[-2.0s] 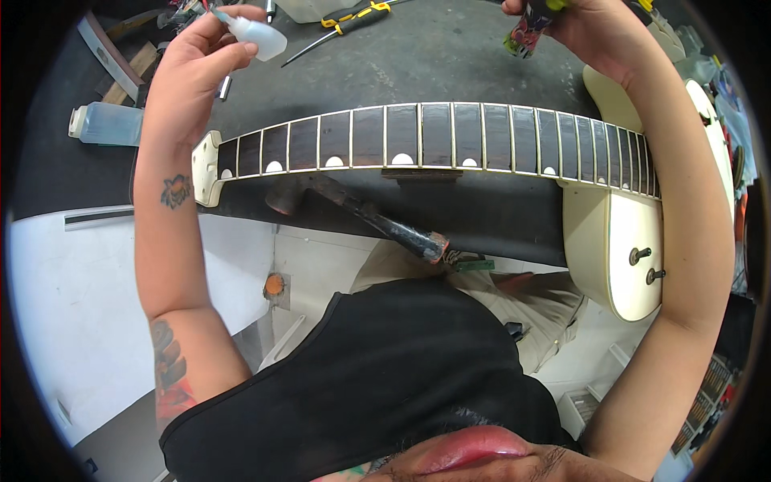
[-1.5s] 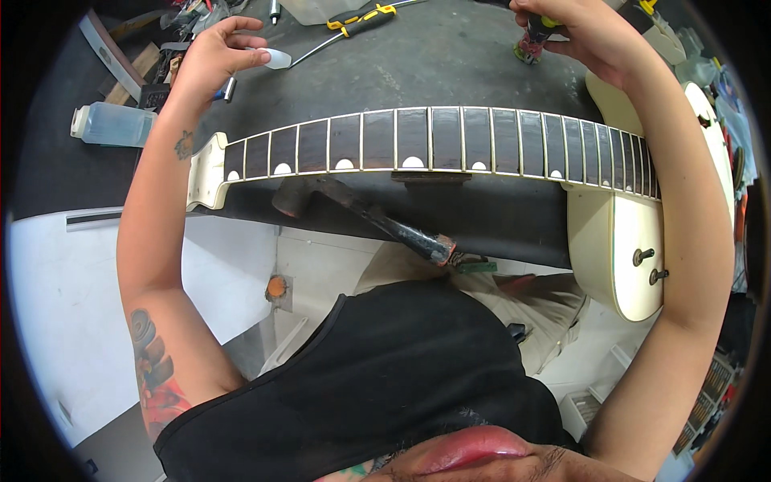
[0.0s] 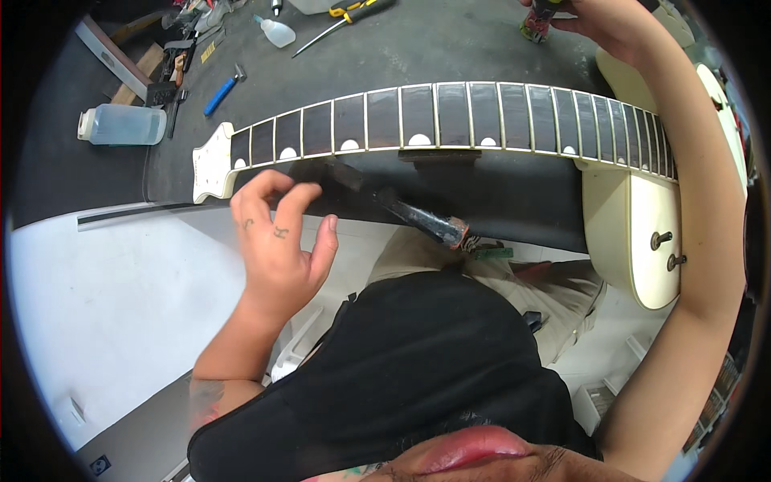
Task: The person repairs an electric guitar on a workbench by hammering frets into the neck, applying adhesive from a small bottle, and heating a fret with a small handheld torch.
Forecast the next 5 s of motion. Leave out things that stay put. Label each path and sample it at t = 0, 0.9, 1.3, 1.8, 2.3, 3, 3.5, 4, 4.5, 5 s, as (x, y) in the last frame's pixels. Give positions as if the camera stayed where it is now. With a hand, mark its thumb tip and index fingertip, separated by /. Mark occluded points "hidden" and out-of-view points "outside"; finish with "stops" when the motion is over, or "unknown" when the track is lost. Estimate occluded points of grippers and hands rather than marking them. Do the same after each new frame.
large black hammer: (385, 200) (381, 220) (431, 125) (505, 109) (498, 127) (560, 182) (523, 191) (161, 106) (183, 79) (183, 196)
colorful handheld torch: (538, 20) (560, 33) (572, 43) hidden hidden hidden hidden (549, 14) (538, 10) hidden
left hand: (320, 215)/(317, 184) (202, 213)/(239, 3) (387, 11)/outside (414, 12)/outside (449, 21)/outside (434, 129)/(481, 77) (402, 115)/(448, 49) (138, 88)/(136, 96) (157, 77)/(153, 89) (78, 120)/(82, 102)

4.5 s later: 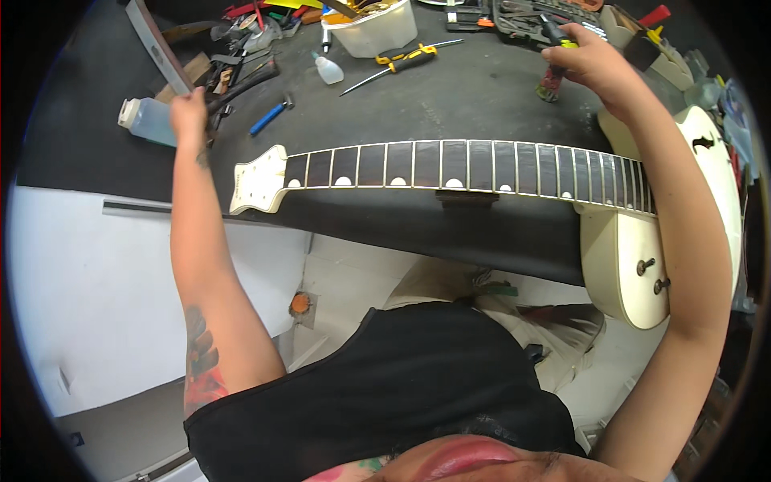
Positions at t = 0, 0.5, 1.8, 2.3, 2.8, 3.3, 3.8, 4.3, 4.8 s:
large black hammer: (233, 93) (274, 184) (422, 226) (390, 222) (392, 261) (368, 263) (348, 272) (340, 268) (325, 245)
dark wooden neck support block: (467, 199) (467, 199) (463, 192) (420, 188) (418, 193) (428, 188) (428, 189) (425, 188) (424, 182)
cream electric guitar: (588, 176) (588, 176) (597, 148) (588, 148) (584, 148) (592, 146) (573, 150) (576, 146) (580, 146)
left hand: (207, 84)/(201, 95) (174, 94)/(167, 81) (353, 184)/(346, 138) (345, 178)/(345, 135) (375, 194)/(365, 125) (389, 193)/(401, 132) (392, 192)/(406, 133) (405, 200)/(406, 127) (404, 196)/(404, 132)
right hand: (550, 53)/(553, 36) (462, 149)/(454, 81) (440, 259)/(445, 242) (405, 254)/(412, 239) (413, 284)/(429, 272) (402, 287)/(414, 273) (387, 293)/(397, 273) (380, 283)/(387, 265) (365, 261)/(371, 249)

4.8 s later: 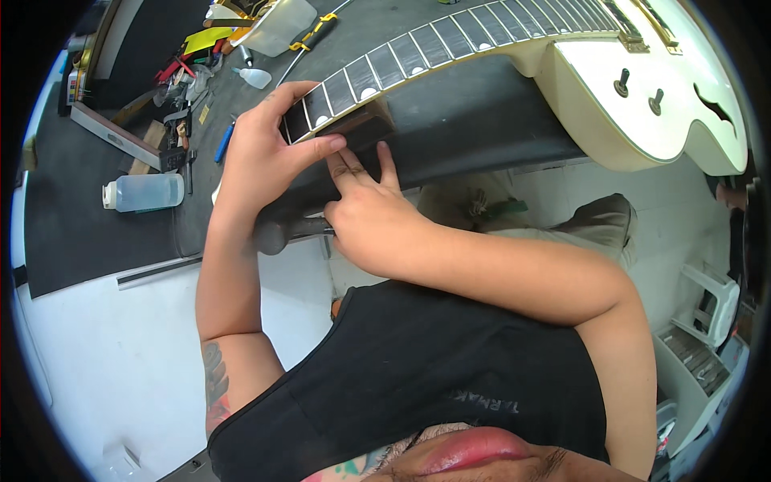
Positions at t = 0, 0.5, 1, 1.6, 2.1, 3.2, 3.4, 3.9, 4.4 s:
large black hammer: (304, 228) (302, 224) (475, 219) (533, 205) (530, 204) (341, 36) (324, 48) (321, 49) (315, 56)
small blue-handled metal hammer: (225, 139) (225, 139) (223, 151) (198, 134) (196, 118) (330, 97) (330, 97) (328, 92) (323, 90)
cream electric guitar: (496, 24) (492, 24) (468, 33) stops
left hand: (344, 144)/(320, 91) (347, 145)/(317, 92) (222, 136)/(217, 121) (197, 123)/(205, 120) (196, 114)/(208, 87) (313, 109)/(321, 89) (312, 110)/(320, 87) (313, 102)/(315, 88) (312, 98)/(312, 85)
right hand: (346, 226)/(350, 215) (350, 220)/(360, 211) (478, 252)/(484, 230) (536, 247)/(537, 234) (544, 254)/(538, 232) (476, 152)/(375, 31) (458, 146)/(359, 35) (440, 133)/(353, 30) (430, 110)/(344, 22)

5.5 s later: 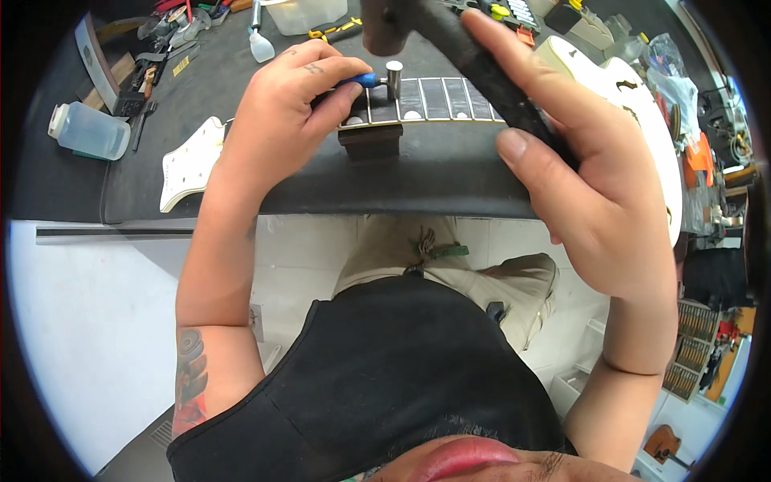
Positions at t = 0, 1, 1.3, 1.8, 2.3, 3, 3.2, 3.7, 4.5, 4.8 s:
large black hammer: (464, 51) (464, 53) (496, 53) (605, 181) (523, 61) (475, 53) (481, 57) (474, 76) (460, 85) (463, 77)
small blue-handled metal hammer: (366, 81) (360, 70) (358, 65) (337, 61) (346, 67) (359, 76) (366, 76) (369, 83) (376, 91) (376, 94)
left hand: (352, 87)/(361, 71) (350, 78)/(358, 61) (349, 73)/(357, 57) (333, 66)/(341, 46) (341, 74)/(359, 55) (349, 79)/(370, 64) (352, 81)/(375, 66) (347, 86)/(371, 72) (353, 98)/(375, 81) (354, 100)/(379, 83)
right hand: (525, 138)/(496, 39) (520, 136)/(476, 45) (539, 144)/(509, 55) (601, 216)/(623, 164) (549, 145)/(534, 58) (521, 136)/(484, 45) (529, 145)/(495, 52) (518, 167)/(483, 59) (523, 186)/(491, 81) (526, 187)/(494, 82)

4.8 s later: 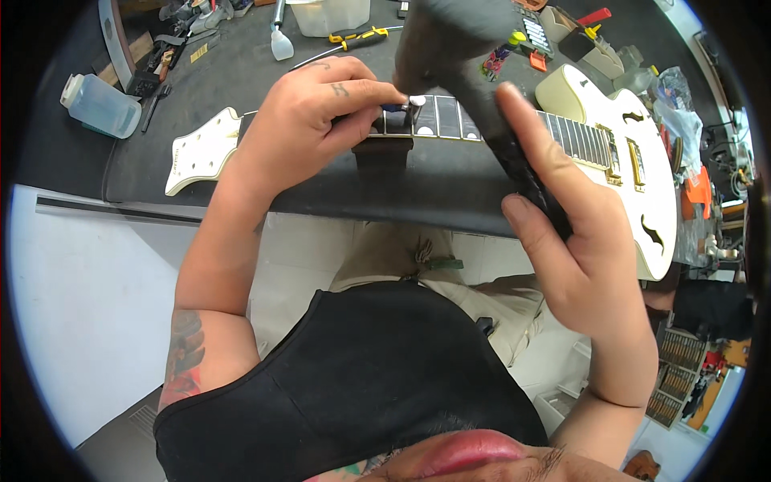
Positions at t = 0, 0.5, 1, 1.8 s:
large black hammer: (479, 102) (489, 107) (481, 125) (470, 191)
small blue-handled metal hammer: (393, 107) (391, 114) (396, 116) (181, 87)
left hand: (371, 111)/(397, 96) (369, 119)/(396, 102) (369, 122)/(396, 108) (177, 91)/(182, 86)
right hand: (526, 211)/(508, 111) (532, 223)/(509, 118) (530, 231)/(508, 131) (501, 252)/(499, 210)

